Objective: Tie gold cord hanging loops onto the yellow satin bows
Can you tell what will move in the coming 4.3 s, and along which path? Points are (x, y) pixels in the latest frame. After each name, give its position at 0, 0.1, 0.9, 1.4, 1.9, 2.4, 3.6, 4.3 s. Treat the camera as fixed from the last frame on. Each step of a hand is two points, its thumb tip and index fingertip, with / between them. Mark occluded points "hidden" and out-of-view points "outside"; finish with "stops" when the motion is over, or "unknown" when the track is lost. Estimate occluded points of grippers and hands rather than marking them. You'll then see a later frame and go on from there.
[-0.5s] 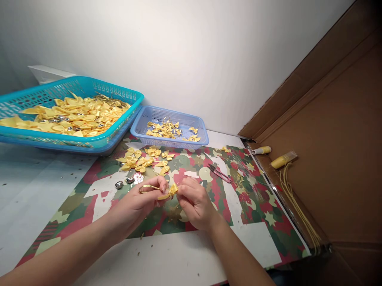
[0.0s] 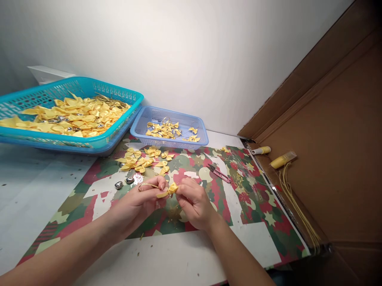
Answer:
thin gold cord: (175, 203) (175, 203) (174, 204) (175, 203) (194, 178) (167, 201) (170, 210) (181, 192)
left hand: (170, 190)/(160, 194) (171, 192)/(161, 194) (170, 191)/(159, 193) (172, 186)/(167, 184) (174, 189)/(177, 183) (171, 194)/(176, 185) (169, 196)/(176, 194) (170, 187)/(167, 183)
right hand: (180, 196)/(182, 205) (180, 196)/(181, 205) (180, 196)/(182, 204) (192, 176)/(190, 183) (220, 164)/(219, 171) (176, 198)/(195, 199) (178, 196)/(194, 207) (189, 188)/(190, 202)

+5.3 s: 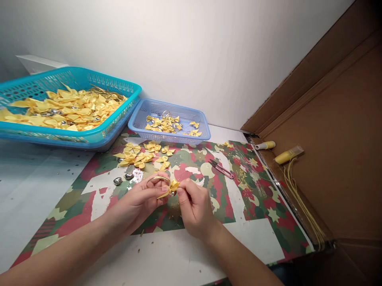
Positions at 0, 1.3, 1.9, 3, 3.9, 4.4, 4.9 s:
thin gold cord: (176, 199) (171, 202) (171, 191) (175, 188) (181, 193) (210, 177) (181, 188)
right hand: (180, 190)/(179, 202) (172, 191)/(171, 201) (175, 185)/(172, 192) (177, 187)/(172, 189) (204, 182)/(199, 188) (262, 169)/(263, 174) (202, 172)/(196, 163)

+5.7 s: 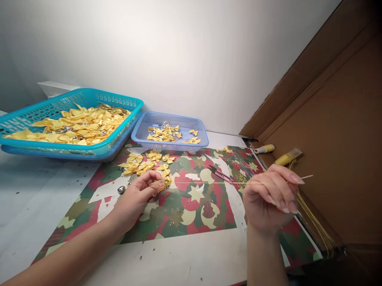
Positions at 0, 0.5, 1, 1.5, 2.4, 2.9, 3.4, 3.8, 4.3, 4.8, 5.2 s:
yellow satin bow with metal ring: (164, 183) (168, 186) (167, 182) (170, 187) stops
thin gold cord: (209, 183) (217, 180) (203, 184) (175, 196) stops
left hand: (166, 183)/(159, 183) (170, 185)/(164, 187) (170, 182)/(170, 184) (174, 192)/(174, 186) (171, 193)/(172, 186) (171, 192)/(173, 186) (173, 193)/(173, 185) (174, 192)/(174, 186) (170, 188)/(172, 188) (173, 188)/(174, 187) (174, 190)/(173, 185)
right hand: (288, 181)/(298, 187) (294, 168)/(308, 178) (257, 171)/(258, 174) (177, 194)/(176, 199) (177, 196)/(180, 202) (178, 194)/(178, 201) stops

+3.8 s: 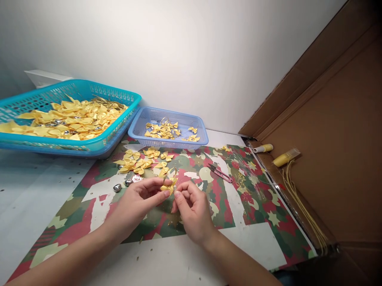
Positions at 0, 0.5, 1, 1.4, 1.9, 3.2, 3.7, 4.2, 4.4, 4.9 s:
yellow satin bow with metal ring: (168, 187) (170, 187) (171, 187) (171, 186) (171, 186) (167, 193) stops
left hand: (174, 191)/(173, 185) (169, 187)/(171, 187) (172, 187)/(173, 185) (173, 189)/(172, 184) (172, 185)/(170, 183) (169, 185)/(165, 197) (168, 186)/(167, 190) (166, 189)/(171, 194) (167, 193)/(171, 198) (169, 191)/(163, 200)
right hand: (175, 192)/(175, 198) (175, 194)/(177, 201) (176, 192)/(176, 199) (175, 192)/(176, 199) (174, 193)/(174, 200) (171, 197)/(172, 203) stops

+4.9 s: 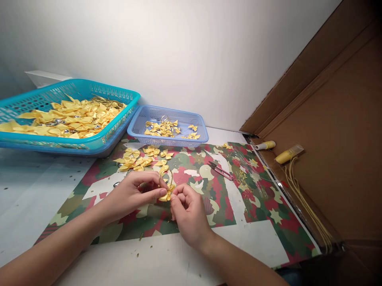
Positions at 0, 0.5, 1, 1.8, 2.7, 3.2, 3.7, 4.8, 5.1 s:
yellow satin bow with metal ring: (167, 192) (164, 196) (166, 194) (164, 199) (163, 200) (166, 197) (166, 194) (167, 192) (169, 189)
thin gold cord: (171, 195) (168, 199) (173, 194) (177, 187) (175, 190) (180, 185) stops
left hand: (168, 189)/(163, 197) (167, 190)/(152, 203) (167, 185)/(156, 200) (166, 197)/(150, 198) (169, 200)/(153, 198) (168, 195)/(156, 191) (170, 192)/(158, 190) (171, 188)/(158, 188) (171, 188)/(157, 188)
right hand: (170, 197)/(173, 202) (168, 203)/(172, 209) (172, 201)/(173, 205) (170, 206)/(173, 209) (169, 207)/(173, 210) (173, 204)/(175, 207) (172, 203)/(176, 207) (172, 202)/(175, 206) (173, 198)/(175, 204)

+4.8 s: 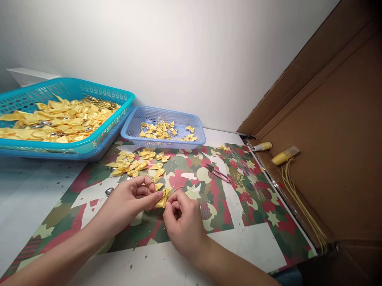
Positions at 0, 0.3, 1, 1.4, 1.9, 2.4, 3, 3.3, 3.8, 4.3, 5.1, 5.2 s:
yellow satin bow with metal ring: (163, 198) (165, 194) (166, 193) (167, 192) (169, 189) (167, 188) (168, 192) (165, 189) (170, 191) (164, 190) stops
thin gold cord: (175, 190) (175, 190) (167, 201) (167, 200) (169, 197) (168, 197) (167, 199) (165, 201) (171, 196) (182, 188) (217, 185) (218, 185)
left hand: (167, 194)/(153, 194) (167, 193)/(153, 194) (168, 196)/(151, 198) (168, 194)/(153, 197) (170, 193)/(166, 196) (170, 194)/(164, 195) (168, 194)/(165, 197) (164, 193)/(161, 194) (162, 200)/(164, 200) (161, 193)/(159, 196) (159, 194)/(156, 200) (159, 196)/(156, 200)
right hand: (168, 208)/(171, 213) (169, 204)/(171, 211) (169, 203)/(169, 210) (169, 201)/(167, 208) (171, 196)/(168, 200) (173, 197)/(169, 205) (174, 197)/(168, 203) (173, 200)/(168, 199) (173, 196)/(168, 201) (227, 179)/(221, 185) (325, 177)/(324, 182) (329, 174)/(326, 178)

